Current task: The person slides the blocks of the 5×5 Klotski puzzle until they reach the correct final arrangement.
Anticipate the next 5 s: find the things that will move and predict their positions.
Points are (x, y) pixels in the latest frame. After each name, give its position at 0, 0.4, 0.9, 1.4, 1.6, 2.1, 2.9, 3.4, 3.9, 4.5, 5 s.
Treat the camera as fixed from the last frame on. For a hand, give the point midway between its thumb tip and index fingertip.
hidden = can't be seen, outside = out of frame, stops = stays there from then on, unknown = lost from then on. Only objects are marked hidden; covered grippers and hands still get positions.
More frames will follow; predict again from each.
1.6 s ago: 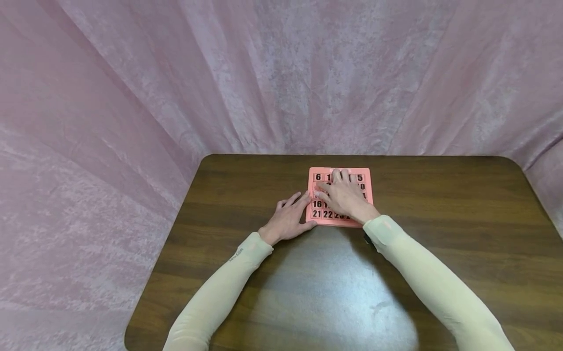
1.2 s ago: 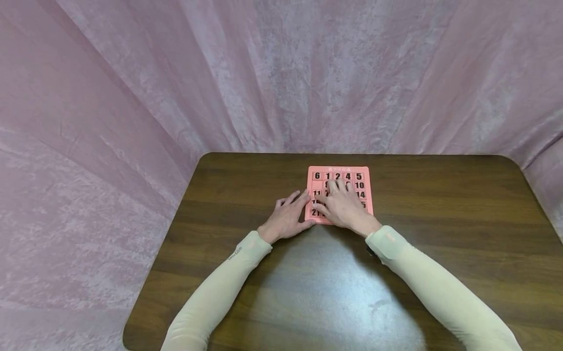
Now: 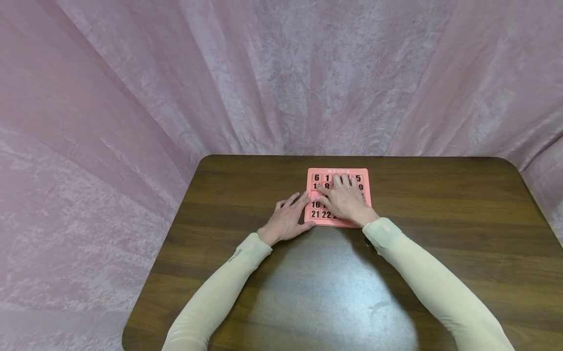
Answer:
right hand: (314, 190) (312, 207) (314, 207) (312, 206) (313, 203) (316, 194) (313, 197) (313, 202) (314, 197) (315, 189) (315, 195)

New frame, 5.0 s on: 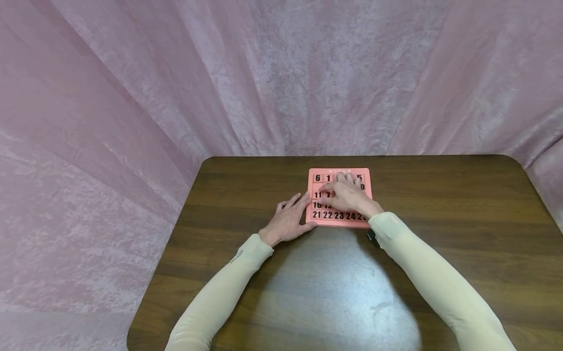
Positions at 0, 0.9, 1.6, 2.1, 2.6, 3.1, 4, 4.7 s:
right hand: (315, 196) (315, 183) (314, 186) (316, 187) (323, 184) (322, 184) (319, 184) (336, 181)

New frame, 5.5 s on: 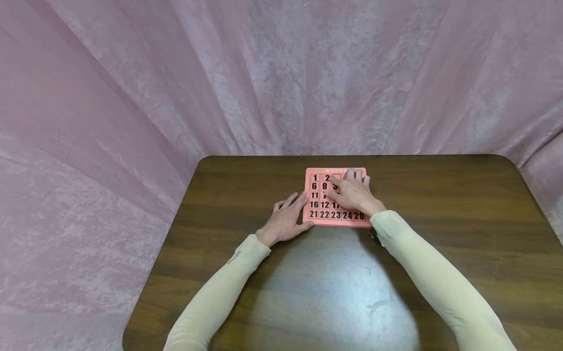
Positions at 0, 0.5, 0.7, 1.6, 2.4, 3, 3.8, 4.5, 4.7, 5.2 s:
right hand: (325, 182) (322, 182) (326, 185) (330, 195) (330, 187) (330, 195) (322, 191) (321, 200) (321, 197) (326, 192)

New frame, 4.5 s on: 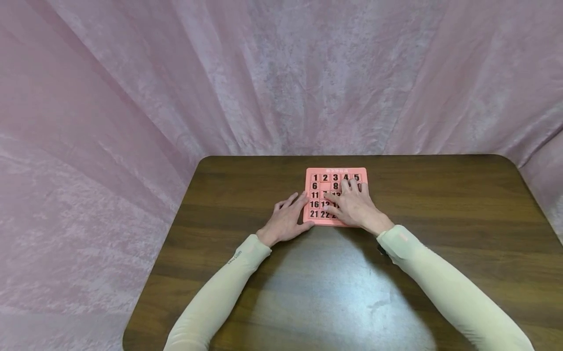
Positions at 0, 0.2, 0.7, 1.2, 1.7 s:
right hand: (321, 200) (321, 197) (326, 192) (338, 199) (354, 200)

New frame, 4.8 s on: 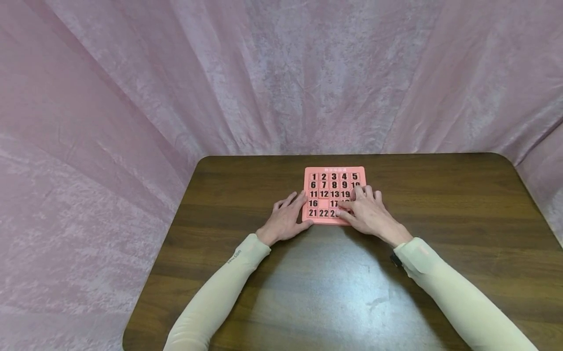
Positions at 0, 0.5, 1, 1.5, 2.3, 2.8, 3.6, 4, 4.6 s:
right hand: (333, 208) (326, 209) (338, 203) (343, 207) (342, 194) (342, 204) (349, 200) (349, 201) (356, 211)

